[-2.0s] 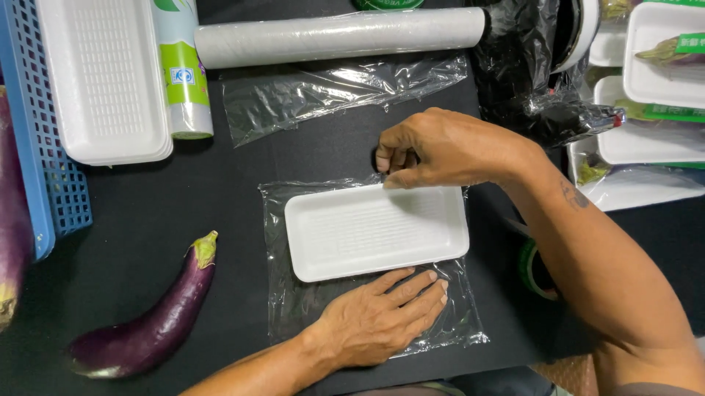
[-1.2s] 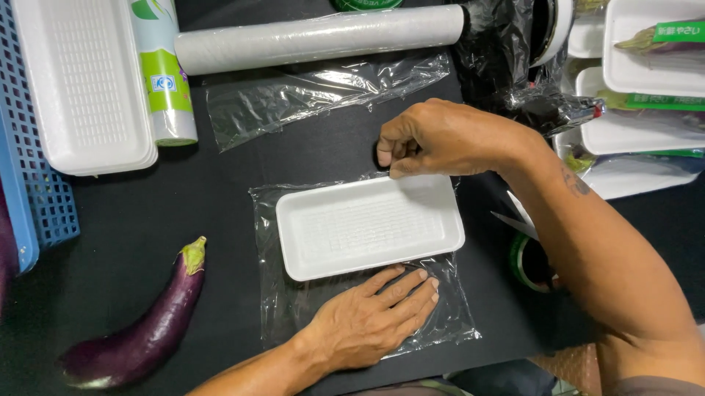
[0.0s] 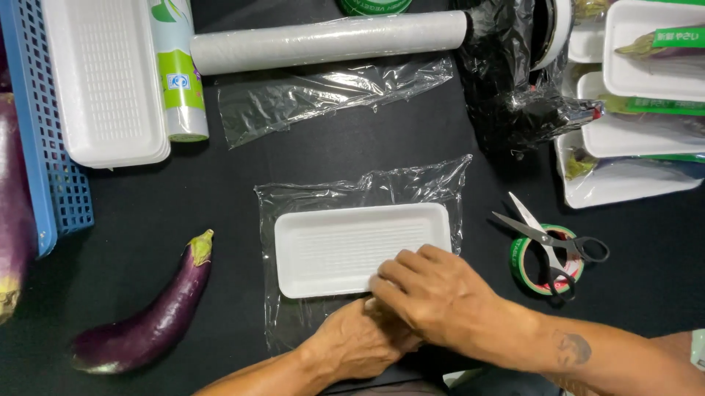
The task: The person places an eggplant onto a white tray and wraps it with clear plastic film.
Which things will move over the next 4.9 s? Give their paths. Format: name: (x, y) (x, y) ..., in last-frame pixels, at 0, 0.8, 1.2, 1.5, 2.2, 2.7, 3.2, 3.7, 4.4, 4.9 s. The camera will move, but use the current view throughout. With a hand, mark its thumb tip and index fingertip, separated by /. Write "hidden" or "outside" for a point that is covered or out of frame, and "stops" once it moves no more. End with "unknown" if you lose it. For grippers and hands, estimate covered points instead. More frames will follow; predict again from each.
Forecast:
left hand: (412, 343)/(438, 312) (416, 343)/(440, 310) (416, 343)/(441, 311) (413, 342)/(440, 311) (417, 344)/(442, 310) (415, 344)/(441, 310) (448, 351)/(472, 321) (438, 371)/(470, 330) stops
right hand: (388, 286)/(381, 286) (390, 190)/(392, 163) (389, 189)/(395, 182) (395, 174)/(403, 181) (397, 151)/(406, 169) (413, 161)/(410, 166) (422, 170)/(415, 158) (433, 162)/(425, 154) (421, 134)/(424, 150) (413, 190)/(406, 176)

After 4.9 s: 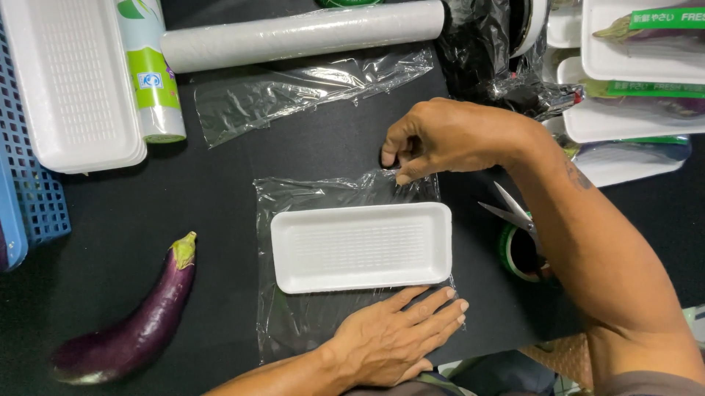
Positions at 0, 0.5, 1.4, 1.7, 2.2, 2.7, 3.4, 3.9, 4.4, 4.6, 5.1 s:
white foam tray: (361, 246) (361, 246) (361, 246) (361, 246) (361, 246) (361, 246) (361, 246) (361, 246) (361, 246) (361, 246) (327, 218)
sheet of clear plastic film: (357, 265) (360, 261) (347, 256) (346, 257) (341, 253) (339, 252) (338, 250) (335, 249) (333, 251) (336, 249) (341, 258)
left hand: (432, 366)/(461, 321) (421, 325)/(424, 306) (232, 169)/(234, 169) (383, 305)/(381, 300) (380, 315)/(387, 306) (382, 316)/(387, 308) (380, 317)/(387, 308) (381, 317)/(387, 309) (383, 318)/(387, 310) (379, 320)/(387, 310) (385, 328)/(390, 318)
right hand: (398, 185)/(390, 171) (404, 166)/(396, 155) (427, 161)/(416, 152) (352, 163)/(355, 149) (313, 164)/(324, 158) (302, 149)/(326, 160) (271, 168)/(279, 170) (245, 158)/(254, 159) (231, 136)/(251, 149) (300, 137)/(307, 141) (368, 175)/(366, 167)

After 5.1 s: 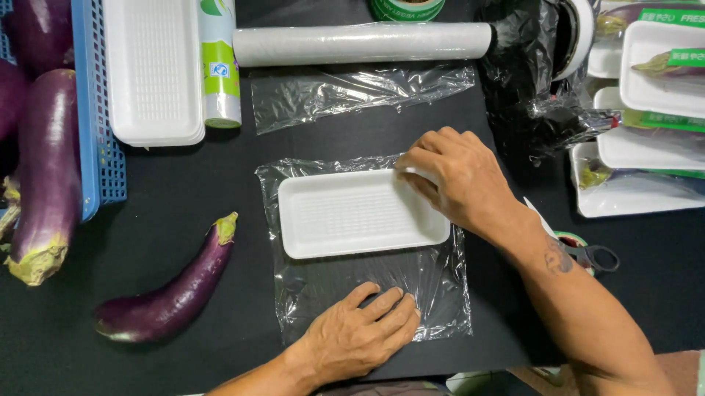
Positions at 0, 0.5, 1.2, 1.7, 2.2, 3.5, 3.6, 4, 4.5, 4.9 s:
curved purple eggplant: (180, 299) (180, 299) (180, 299) (180, 299) (180, 299) (180, 299) (180, 299) (180, 299) (280, 260) (382, 205)
left hand: (408, 325)/(413, 316) (284, 154)/(292, 130) (292, 162)/(294, 146) (298, 178)/(306, 170) (300, 181)/(295, 194) (342, 171)/(338, 165) (340, 172)/(339, 165) (203, 205)/(186, 172) (312, 243)/(282, 202) (388, 221)/(386, 177)
right hand: (404, 178)/(404, 170) (426, 157)/(415, 140) (419, 157)/(413, 148) (422, 172)/(417, 164) (431, 175)/(431, 180) (381, 170)/(381, 165) (387, 169)/(385, 163) (447, 177)/(440, 146) (497, 193)/(492, 177) (524, 202)/(519, 186)

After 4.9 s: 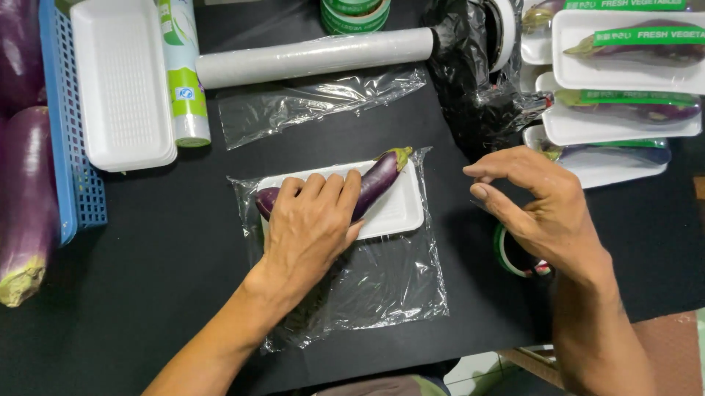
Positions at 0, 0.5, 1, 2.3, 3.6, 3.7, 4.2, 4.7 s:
curved purple eggplant: (336, 202) (344, 203) (338, 204) (342, 212) (340, 215) (339, 214) (340, 223) (340, 223)
left hand: (360, 222)/(348, 179) (370, 223)/(359, 180) (373, 220)/(359, 184) (378, 221)/(363, 180) (373, 225)/(358, 186) (374, 227)/(361, 185) (245, 201)/(258, 176) (226, 183)/(236, 192)
right hand: (474, 187)/(469, 174) (437, 220)/(438, 214) (429, 220)/(436, 230) (437, 170)/(432, 171) (428, 157)/(422, 153) (430, 157)/(424, 153) (431, 167)/(420, 146) (437, 160)/(424, 162)

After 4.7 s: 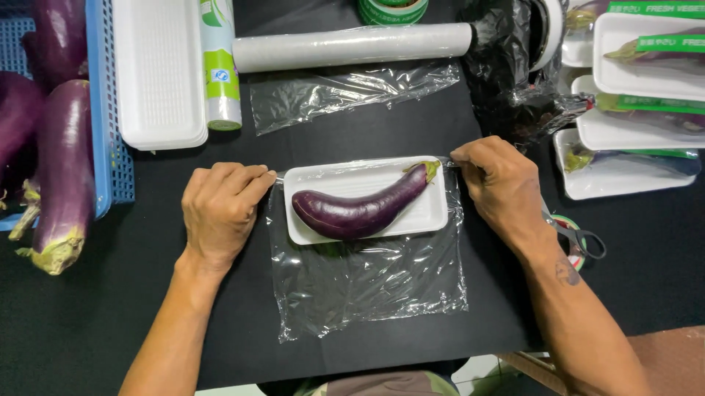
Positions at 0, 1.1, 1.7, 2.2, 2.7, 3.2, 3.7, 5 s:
sheet of clear plastic film: (369, 247) (366, 248) (365, 247) (366, 248) (370, 250) (364, 203) stops
left hand: (256, 168)/(266, 177) (317, 173)/(316, 166) (287, 349)/(285, 338) (271, 342)/(273, 341) (272, 351)/(268, 341) (241, 185)/(245, 188) (250, 175)/(253, 172) (341, 187)/(322, 193)
right hand: (466, 158)/(453, 159) (386, 167)/(381, 166) (459, 314)/(455, 299) (480, 308)/(474, 306) (506, 303)/(499, 298) (477, 156)/(482, 159) (458, 157)/(456, 159) (382, 181)/(396, 184)

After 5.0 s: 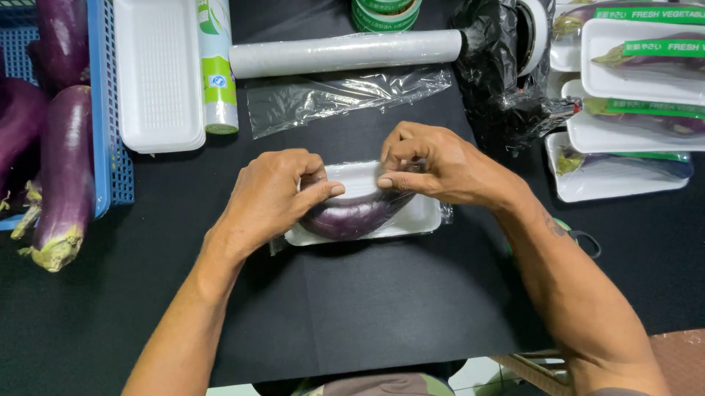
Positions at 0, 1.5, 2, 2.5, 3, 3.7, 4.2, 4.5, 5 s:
white foam tray: (361, 202) (371, 210) (384, 233) (373, 229) (375, 229) (375, 227) (381, 227) (389, 233) (389, 251)
sheet of clear plastic film: (360, 204) (372, 208) (388, 229) (380, 225) (381, 225) (380, 223) (387, 220) (399, 224) (399, 243)
curved purple eggplant: (361, 216) (370, 222) (377, 241) (373, 244) (373, 243) (375, 240) (377, 242) (382, 249) (383, 264)
left hand: (336, 187)/(317, 193) (345, 171)/(334, 183) (352, 181)/(341, 197) (356, 187)/(342, 201) (357, 189)/(342, 204) (351, 187)/(339, 203) (353, 187)/(340, 205) (359, 190)/(346, 208) (361, 193)/(350, 211)
right hand: (375, 181)/(388, 184) (386, 170)/(402, 174) (393, 187)/(410, 193) (397, 173)/(419, 206) (426, 204)/(439, 211) (420, 173)/(430, 180) (415, 169)/(425, 175) (416, 181)/(437, 194) (419, 212)/(439, 220)

